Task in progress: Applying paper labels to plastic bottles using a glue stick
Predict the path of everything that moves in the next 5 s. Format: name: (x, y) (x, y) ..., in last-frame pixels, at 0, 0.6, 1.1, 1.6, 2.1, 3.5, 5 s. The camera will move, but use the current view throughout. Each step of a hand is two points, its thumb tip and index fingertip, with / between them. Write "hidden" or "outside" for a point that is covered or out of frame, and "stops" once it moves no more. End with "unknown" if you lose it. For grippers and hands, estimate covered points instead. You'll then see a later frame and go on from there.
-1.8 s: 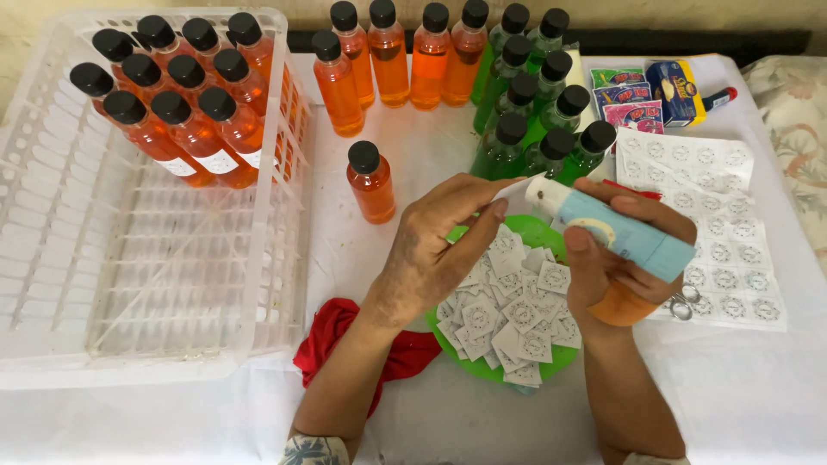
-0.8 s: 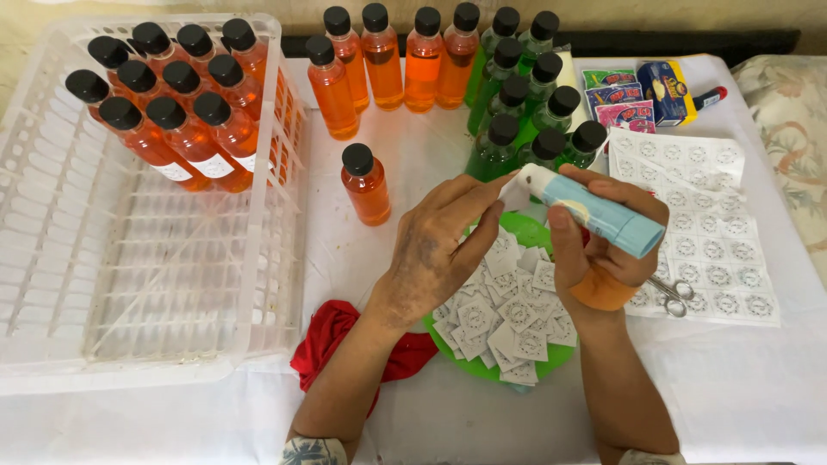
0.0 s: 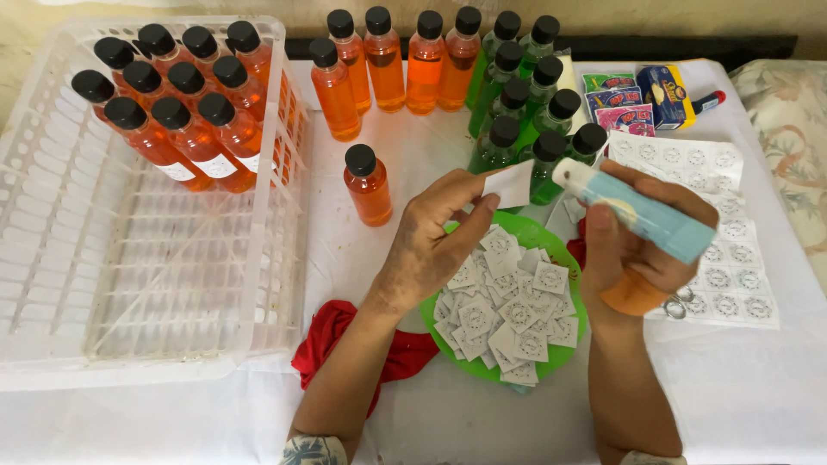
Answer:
light blue glue stick: (633, 211) (578, 219) (563, 228) (546, 235) (544, 234) (569, 235) (619, 186)
left hand: (492, 203)/(514, 182) (490, 198)/(513, 175) (477, 186)/(507, 168) (468, 180)/(516, 170) (456, 179)/(508, 167) (489, 205)/(521, 195) (490, 209)/(518, 190)
right hand: (596, 206)/(641, 190) (543, 216)/(583, 204) (529, 218)/(562, 212) (515, 226)/(546, 219) (515, 227)/(545, 219) (538, 226)/(575, 213) (582, 181)/(617, 165)

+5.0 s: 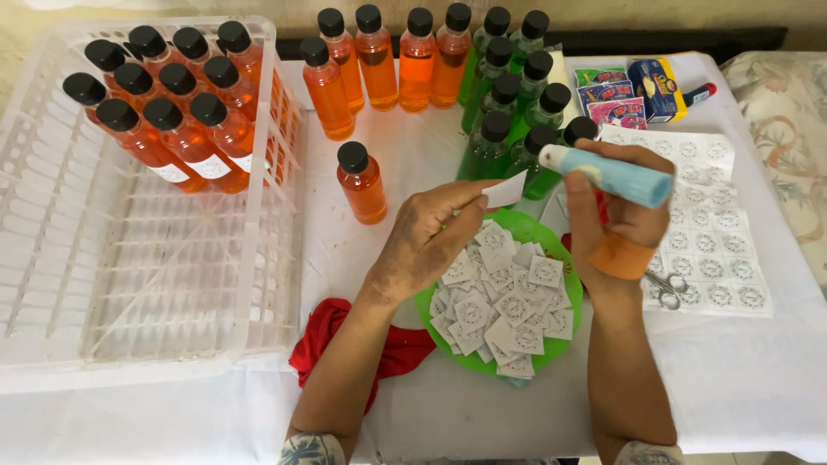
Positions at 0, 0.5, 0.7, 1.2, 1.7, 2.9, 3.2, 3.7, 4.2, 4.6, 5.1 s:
light blue glue stick: (607, 176) (602, 186) (598, 209) (558, 210) (540, 219) (550, 209) (528, 221) (531, 225) (540, 214) (528, 185) (457, 264)
white square paper label: (505, 190) (502, 194) (500, 190) (485, 174) (481, 165) (493, 176) (489, 171) (499, 176) (486, 171) (469, 175) (468, 201)
left hand: (481, 202)/(508, 182) (475, 206)/(505, 188) (478, 200)/(505, 184) (466, 182)/(489, 164) (456, 176)/(478, 163) (443, 159)/(500, 166) (436, 160)/(495, 165) (450, 168)/(503, 177) (466, 180)/(493, 164) (440, 175)/(472, 162) (444, 187)/(475, 188)
right hand: (570, 171)/(605, 155) (566, 183)/(605, 167) (560, 202)/(600, 186) (524, 203)/(557, 190) (510, 212)/(537, 201) (521, 199)/(547, 190) (503, 212)/(527, 201) (504, 216)/(532, 206) (512, 205)/(538, 193) (498, 202)/(528, 186) (466, 243)/(473, 237)

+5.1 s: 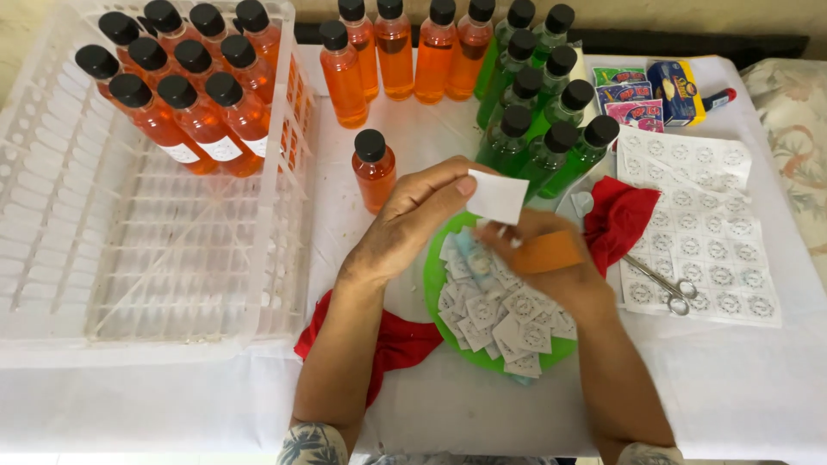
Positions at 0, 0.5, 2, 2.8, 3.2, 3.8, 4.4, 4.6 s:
light blue glue stick: (476, 260) hidden (538, 255) stops
white square paper label: (496, 196) (525, 260) (570, 235) (554, 225) (564, 224) (512, 213) stops
orange bottle with black cap: (375, 172) (375, 172) (451, 174) (472, 183) (480, 176) (497, 174) stops
left hand: (472, 181)/(503, 183) (487, 209)/(519, 191) (427, 176)/(475, 139) (454, 171)/(492, 130) (451, 153)/(467, 104) (489, 187)/(473, 100) (497, 209)/(473, 105) (495, 207)/(473, 107)
right hand: (482, 239)/(488, 233) (513, 242)/(485, 219) (585, 224)/(572, 223) (557, 232)/(561, 231) (563, 235)/(565, 229) (526, 229)/(538, 210) (525, 227)/(542, 198) (526, 226)/(543, 197)

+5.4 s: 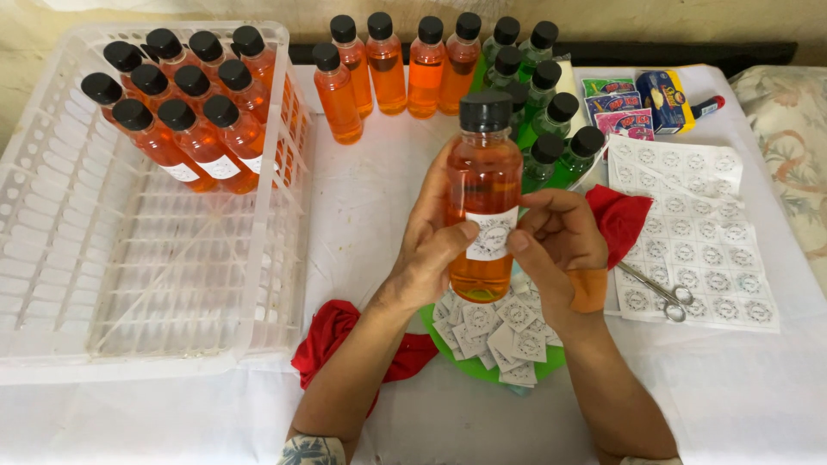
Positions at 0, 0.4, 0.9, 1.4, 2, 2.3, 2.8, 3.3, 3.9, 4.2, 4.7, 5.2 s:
light blue glue stick: (519, 278) (519, 278) (519, 278) (519, 278) (519, 278) (519, 278) (519, 278) (519, 278) (519, 278) (510, 264) (503, 254) (601, 219)
white square paper label: (491, 235) (507, 248) (477, 226) (478, 221) (505, 227) (508, 231) (506, 247) (466, 222) (475, 225) (471, 227) (376, 202) (416, 215)
orange bottle with black cap: (483, 199) (501, 209) (470, 194) (466, 190) (488, 195) (492, 197) (502, 209) (463, 193) (470, 194) (478, 198) (397, 171) (426, 180)
left hand: (480, 230)/(467, 135) (499, 245)/(490, 142) (464, 221)/(454, 129) (463, 220)/(444, 126) (496, 232)/(465, 129) (495, 234)/(473, 130) (516, 240)/(490, 139) (456, 195)/(457, 134) (477, 219)/(464, 133) (479, 220)/(469, 139) (377, 189)/(407, 125) (415, 200)/(438, 131)
right hand: (511, 230)/(527, 198) (539, 220)/(545, 191) (501, 242)/(523, 190) (500, 245)/(518, 187) (480, 250)/(526, 176) (474, 258)/(523, 173) (518, 229)/(528, 172) (511, 220)/(513, 179) (500, 231)/(512, 179) (485, 240)/(514, 178) (494, 249)/(510, 222) (611, 229)/(616, 200)

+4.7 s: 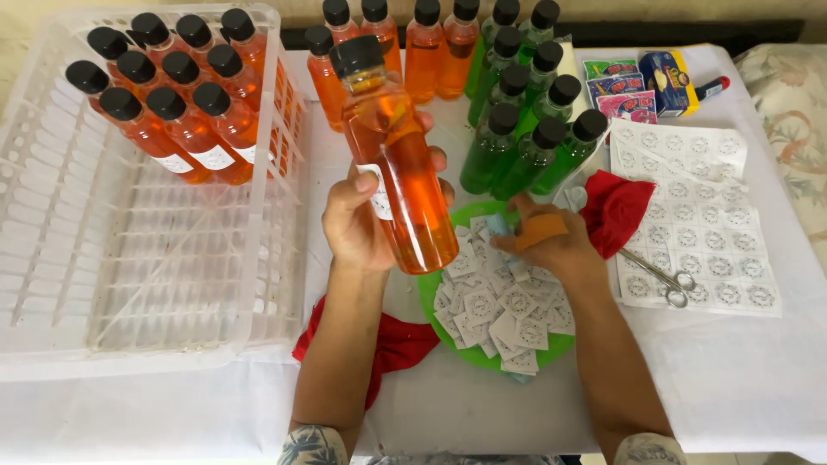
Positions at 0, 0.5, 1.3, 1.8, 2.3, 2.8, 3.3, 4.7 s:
light blue glue stick: (505, 243) (631, 207) (634, 198) (621, 237) (591, 265) (551, 284) (591, 269) (567, 270)
white square paper label: (375, 191) (416, 205) (446, 238) (467, 244) (484, 238) (480, 220) (494, 232) (492, 215)
orange bottle with black cap: (395, 159) (426, 168) (470, 207) (482, 206) (496, 200) (494, 195) (508, 206) (500, 197)
left hand: (375, 178)/(405, 111) (414, 189)/(438, 117) (447, 225)/(491, 149) (469, 232)/(496, 148) (496, 225)/(495, 135) (491, 213)/(497, 138) (505, 223)/(512, 142) (499, 206)/(496, 136)
right hand: (495, 237)/(511, 210) (616, 215)/(621, 186) (642, 194)/(630, 175) (629, 250)/(627, 209) (571, 273)/(604, 241) (516, 293)/(558, 272) (558, 272)/(599, 255) (534, 275)/(576, 258)

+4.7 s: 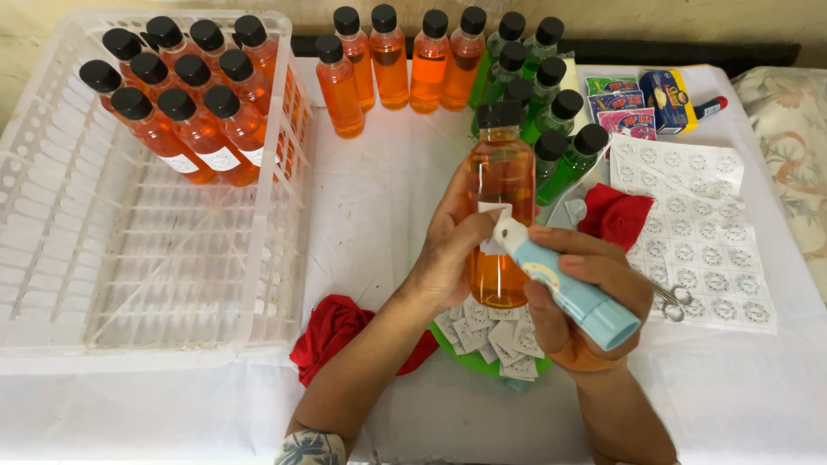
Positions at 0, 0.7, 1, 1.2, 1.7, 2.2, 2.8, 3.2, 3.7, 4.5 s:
light blue glue stick: (566, 283) (578, 310) (611, 214) (512, 230) hidden hidden hidden (472, 270) stops
white square paper label: (494, 226) (490, 224) (462, 213) (446, 208) (449, 205) (433, 218) (463, 237) (427, 215) (454, 227) hidden
orange bottle with black cap: (501, 208) (496, 202) (472, 191) (459, 186) (444, 180) (431, 188) (460, 198) (419, 183) (452, 194) (412, 173)
left hand: (500, 217)/(499, 149) (500, 206)/(493, 143) (470, 202)/(471, 139) (450, 199)/(459, 135) (463, 198)/(449, 133) (459, 192)/(439, 142) (397, 180)/(454, 142) (360, 168)/(420, 139) (442, 184)/(456, 127) (433, 185)/(418, 139)
right hand: (534, 287)/(575, 271) (546, 305)/(578, 277) (583, 215)/(589, 226) (500, 236)/(526, 231) (526, 210)/(529, 193) (469, 308)/(470, 230) (473, 304)/(485, 209) (451, 301)/(453, 214) (475, 284)/(482, 198) (548, 212)/(569, 165)

